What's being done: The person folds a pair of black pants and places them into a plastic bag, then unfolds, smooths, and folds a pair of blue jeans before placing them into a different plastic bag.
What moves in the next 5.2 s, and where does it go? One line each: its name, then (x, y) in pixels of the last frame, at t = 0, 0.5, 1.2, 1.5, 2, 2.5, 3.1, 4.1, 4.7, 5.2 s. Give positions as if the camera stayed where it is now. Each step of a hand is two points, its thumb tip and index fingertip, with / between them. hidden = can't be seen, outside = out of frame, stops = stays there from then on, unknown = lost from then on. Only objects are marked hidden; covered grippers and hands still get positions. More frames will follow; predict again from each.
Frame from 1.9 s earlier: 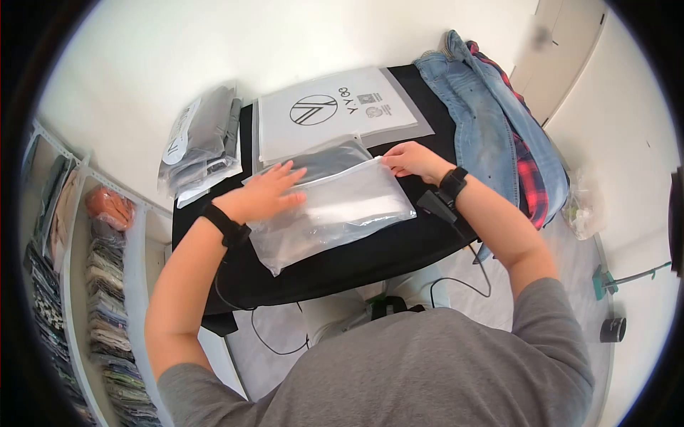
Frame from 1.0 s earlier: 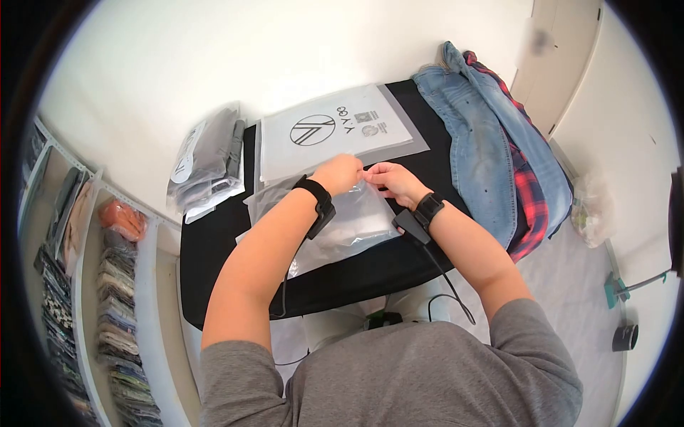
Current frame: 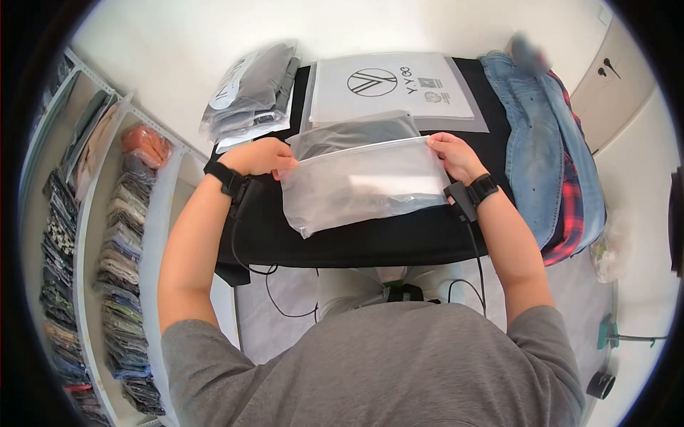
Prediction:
clear GEZIJIA plastic bag with black pants: (361, 173) (363, 174) (364, 188) (361, 187) (361, 183) (358, 182) (334, 156) (349, 190) (349, 181) (348, 181)
left hand: (294, 164)/(284, 170) (259, 194)/(270, 192) (300, 228)/(303, 239) (297, 230)/(293, 224) (342, 240)/(345, 202) (320, 246)/(327, 205) (248, 158)/(264, 149) (290, 189)/(278, 183) (339, 220)/(343, 169) (340, 219)/(342, 172)
right hand: (427, 140)/(427, 141) (460, 169)/(451, 176) (451, 198)/(453, 191) (386, 221)/(374, 197) (378, 211)/(365, 187) (429, 221)/(415, 187) (399, 158)/(397, 146) (371, 231)/(359, 193) (388, 224)/(353, 187) (387, 224)/(354, 188)

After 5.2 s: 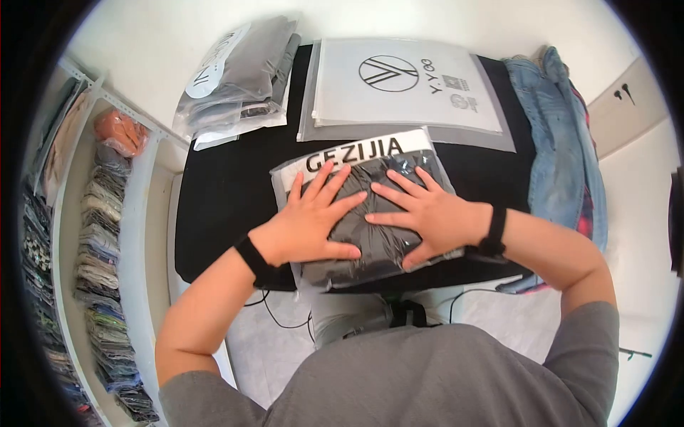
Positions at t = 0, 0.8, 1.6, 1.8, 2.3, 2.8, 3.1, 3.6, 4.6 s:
clear GEZIJIA plastic bag with black pants: (363, 206) (373, 223) (309, 127) (219, 15) (237, 38) (240, 35) (253, 27) (249, 40) (249, 40)
blue jeans: (556, 155) (556, 155) (556, 155) (556, 155) (556, 155) (556, 155) (556, 155) (556, 155) (580, 258)
left hand: (354, 258)/(358, 195) (307, 201)/(315, 201) (196, 154)/(232, 135) (160, 60)/(178, 52) (209, 52)/(210, 58) (223, 53)/(202, 42) (243, 43)/(230, 31) (400, 137)/(400, 129) (425, 147)/(425, 153)
right hand: (408, 264)/(373, 219) (435, 215)/(435, 196) (519, 199)/(502, 196) (493, 235)/(489, 230) (493, 239)/(491, 236) (492, 238)/(491, 234) (495, 242)/(494, 238) (529, 172)/(530, 165) (629, 320)/(637, 298)

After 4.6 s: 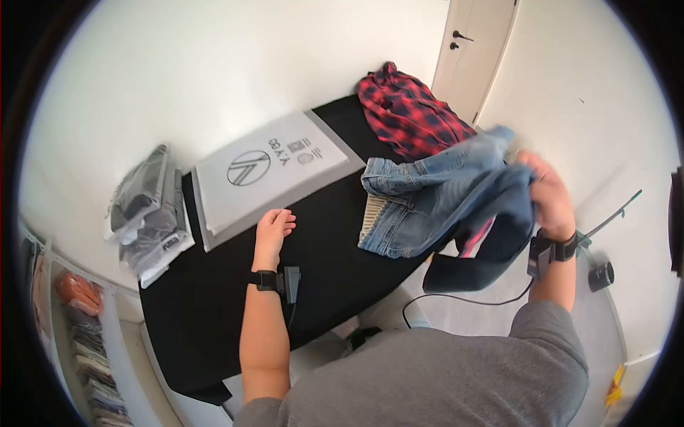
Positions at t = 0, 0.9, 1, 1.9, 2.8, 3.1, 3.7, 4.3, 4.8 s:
blue jeans: (449, 197) (436, 235) (442, 233) (595, 312) (601, 316) (608, 306) (639, 334) (637, 332) (602, 304)
left hand: (284, 209)/(289, 212) (388, 245)/(368, 235) (388, 243)/(373, 234) (609, 223)/(608, 206) (599, 237)/(609, 230) (584, 230)/(589, 223) (637, 254)/(645, 228) (653, 228)/(647, 237) (647, 227)/(640, 201)
right hand: (527, 194)/(512, 174) (397, 213)/(392, 188) (424, 202)/(423, 183) (647, 315)/(652, 311) (641, 301)/(646, 298) (644, 299)/(649, 295) unknown

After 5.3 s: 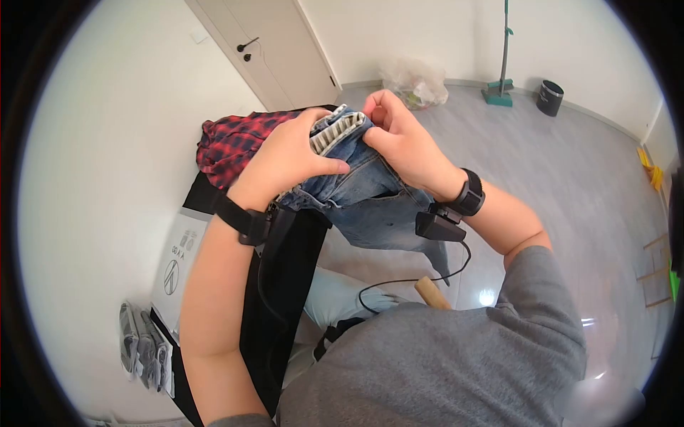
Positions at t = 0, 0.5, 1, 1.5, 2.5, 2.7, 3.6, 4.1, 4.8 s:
blue jeans: (369, 192) (376, 216) (361, 203) (354, 212) (395, 142) (345, 152) (294, 189) (294, 190) (299, 200)
left hand: (342, 165)/(327, 116) (351, 161)/(341, 154) (351, 161)/(342, 151) (331, 159)/(324, 149) (237, 219)/(211, 230) (201, 298)/(187, 306) (287, 297)/(267, 283) (283, 301)/(265, 283) (299, 307)/(285, 282)
right hand: (365, 136)/(361, 115) (439, 194)/(434, 178) (418, 237)/(422, 230) (422, 248)/(426, 244) (420, 113)/(420, 110) (377, 90)/(372, 82) (346, 93)/(354, 93) stops

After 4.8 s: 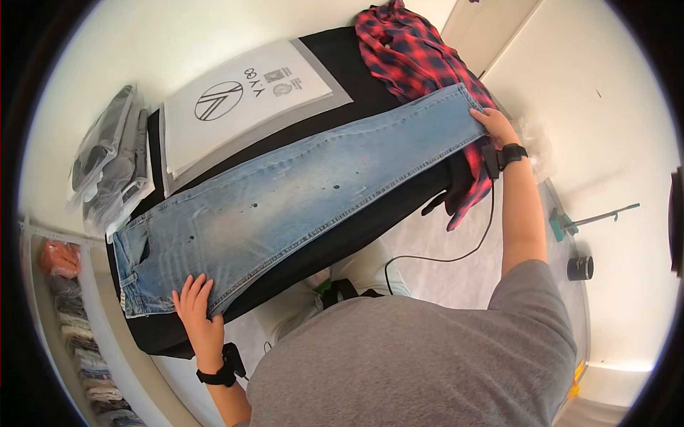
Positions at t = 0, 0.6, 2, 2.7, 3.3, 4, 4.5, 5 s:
blue jeans: (294, 197) (272, 209) (264, 208) (256, 223) (244, 227) (230, 238) (228, 229) (225, 223)
left hand: (210, 316)/(209, 286) (212, 311)/(208, 287) (211, 306)/(206, 283) (222, 310)/(221, 289) (162, 282)/(148, 258) (199, 323)/(195, 285) (191, 309)/(184, 289) (147, 312)/(136, 292)
right hand: (470, 110)/(471, 115) (326, 147)/(327, 132) (471, 99)/(486, 108) (480, 103)/(492, 94) (292, 224)/(284, 184) (267, 276)/(241, 250) (260, 257)/(243, 249) (254, 246)/(254, 236)

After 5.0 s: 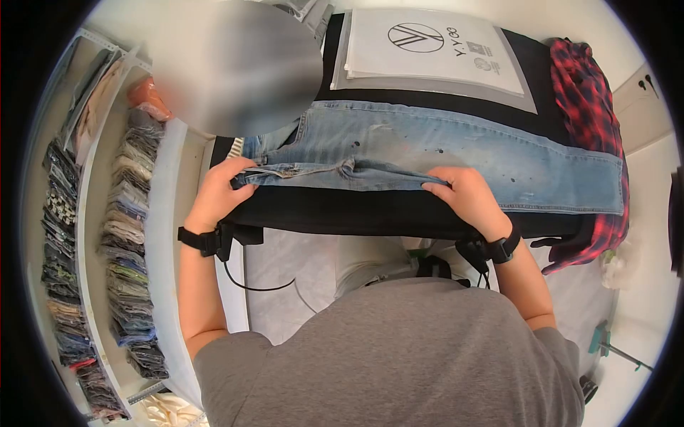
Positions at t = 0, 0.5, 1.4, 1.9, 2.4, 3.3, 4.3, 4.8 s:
blue jeans: (411, 152) (413, 149) (465, 162) (467, 168) (476, 166) (455, 161) (434, 158) (430, 154)
left hand: (252, 186)/(252, 160) (270, 152)/(268, 141) (356, 171)/(347, 138) unknown
right hand: (427, 187)/(428, 178) (420, 165)/(434, 167) (555, 193)/(560, 197) (619, 194)/(627, 194) (599, 185)/(604, 171) (541, 201)/(539, 163) (558, 188)/(569, 172) (539, 182)/(545, 172)

